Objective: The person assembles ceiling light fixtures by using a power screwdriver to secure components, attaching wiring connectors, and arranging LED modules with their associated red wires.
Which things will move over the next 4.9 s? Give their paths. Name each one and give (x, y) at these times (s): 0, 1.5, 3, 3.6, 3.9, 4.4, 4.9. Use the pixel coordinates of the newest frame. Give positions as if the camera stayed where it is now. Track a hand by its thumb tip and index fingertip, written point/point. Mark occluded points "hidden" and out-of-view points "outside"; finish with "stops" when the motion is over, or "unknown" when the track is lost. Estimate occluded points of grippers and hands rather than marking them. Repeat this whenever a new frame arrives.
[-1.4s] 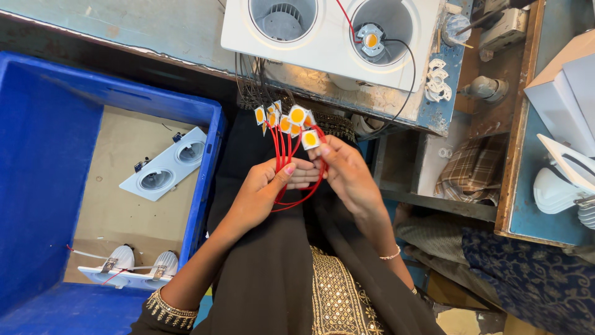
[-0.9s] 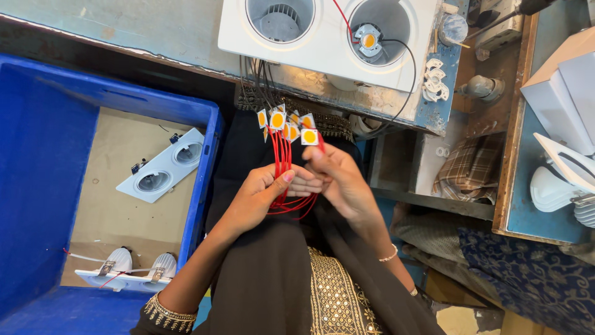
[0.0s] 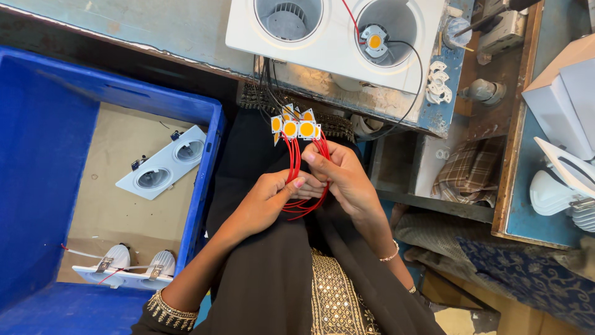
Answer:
bunch of yellow LED modules with red and black wires: (297, 138) (297, 141) (288, 149) (290, 170) (319, 206) (355, 173) (337, 181)
left hand: (302, 180)/(317, 186) (299, 182)/(315, 205) (305, 197)/(309, 195) (258, 183)/(219, 145) (281, 202)/(288, 158) (301, 198)/(307, 193) (356, 177)/(348, 197)
right hand: (312, 152)/(313, 162) (303, 164)/(294, 171) (297, 170)/(284, 171) (312, 192)/(301, 192) (350, 226)/(337, 223) (403, 176)/(391, 187) (378, 170)/(382, 167)

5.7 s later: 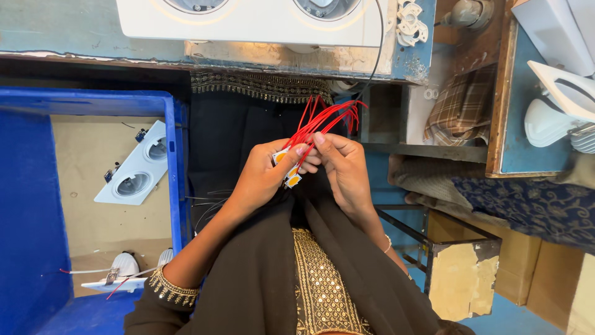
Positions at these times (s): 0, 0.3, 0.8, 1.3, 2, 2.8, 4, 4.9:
bunch of yellow LED modules with red and black wires: (299, 149) (286, 143) (293, 150) (290, 150) (289, 151) (279, 146) (292, 152) (291, 150)
left hand: (301, 148)/(314, 147) (286, 135)/(301, 138) (295, 150)/(310, 155) (292, 137)/(308, 146) (284, 141)/(302, 154) (271, 127)/(297, 140) (287, 140)/(302, 149) (279, 138)/(299, 153)
right hand: (321, 133)/(305, 145) (342, 127)/(327, 135) (310, 132)/(306, 144) (318, 125)/(310, 132) (343, 128)/(335, 141) (371, 130)/(366, 135) (310, 134)/(310, 146) (320, 124)/(316, 142)

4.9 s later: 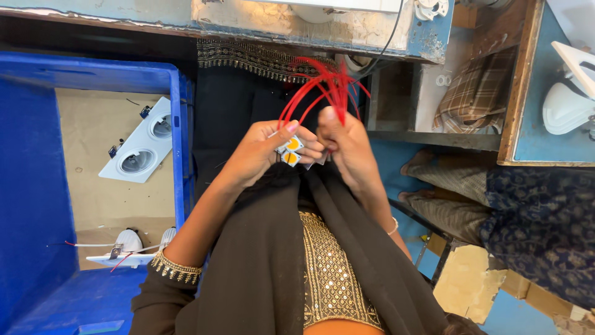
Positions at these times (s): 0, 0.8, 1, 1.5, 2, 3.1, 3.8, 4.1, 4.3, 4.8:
bunch of yellow LED modules with red and black wires: (302, 135) (304, 135) (306, 138) (310, 140) (337, 129) (388, 146) (320, 136) (295, 141) (283, 127) (290, 124)
left hand: (290, 123)/(310, 138) (290, 117)/(315, 130) (292, 118)/(318, 123) (301, 132)/(322, 135) (324, 162)/(325, 117) (318, 154)/(312, 157) (321, 169)/(325, 158) (297, 144)/(305, 136) (286, 124)/(297, 119) (295, 122)/(306, 112)
right hand: (332, 107)/(327, 127) (325, 108)/(317, 124) (319, 113)/(315, 126) (307, 119)/(306, 126) (340, 114)/(330, 126) (487, 129)/(463, 136) (334, 103)/(324, 118) (305, 99)/(296, 102) (320, 119)/(309, 121) (321, 127)/(318, 126)

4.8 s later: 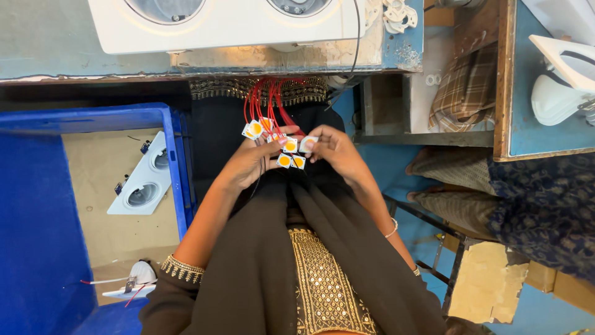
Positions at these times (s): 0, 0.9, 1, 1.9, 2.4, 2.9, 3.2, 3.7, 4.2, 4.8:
bunch of yellow LED modules with red and black wires: (279, 141) (279, 137) (279, 137) (274, 137) (274, 137) (277, 135) (276, 134) (284, 135) stops
right hand: (310, 142)/(307, 140) (301, 143)/(304, 146) (302, 141)/(304, 145) (321, 129)/(310, 120) (323, 135)/(308, 117) (323, 142)/(307, 118) (328, 140)/(308, 117) (302, 142)/(300, 120) (293, 139)/(298, 122) (296, 136)/(304, 122)

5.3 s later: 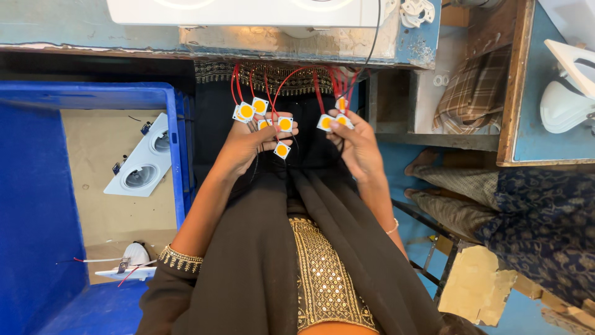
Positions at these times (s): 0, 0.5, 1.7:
bunch of yellow LED modules with red and black wires: (281, 121) (295, 126) (286, 126)
left hand: (278, 123)/(286, 115) (299, 132)/(301, 123) (283, 130)/(287, 123)
right hand: (334, 124)/(332, 110) (319, 130)/(315, 123) (329, 131)/(321, 123)

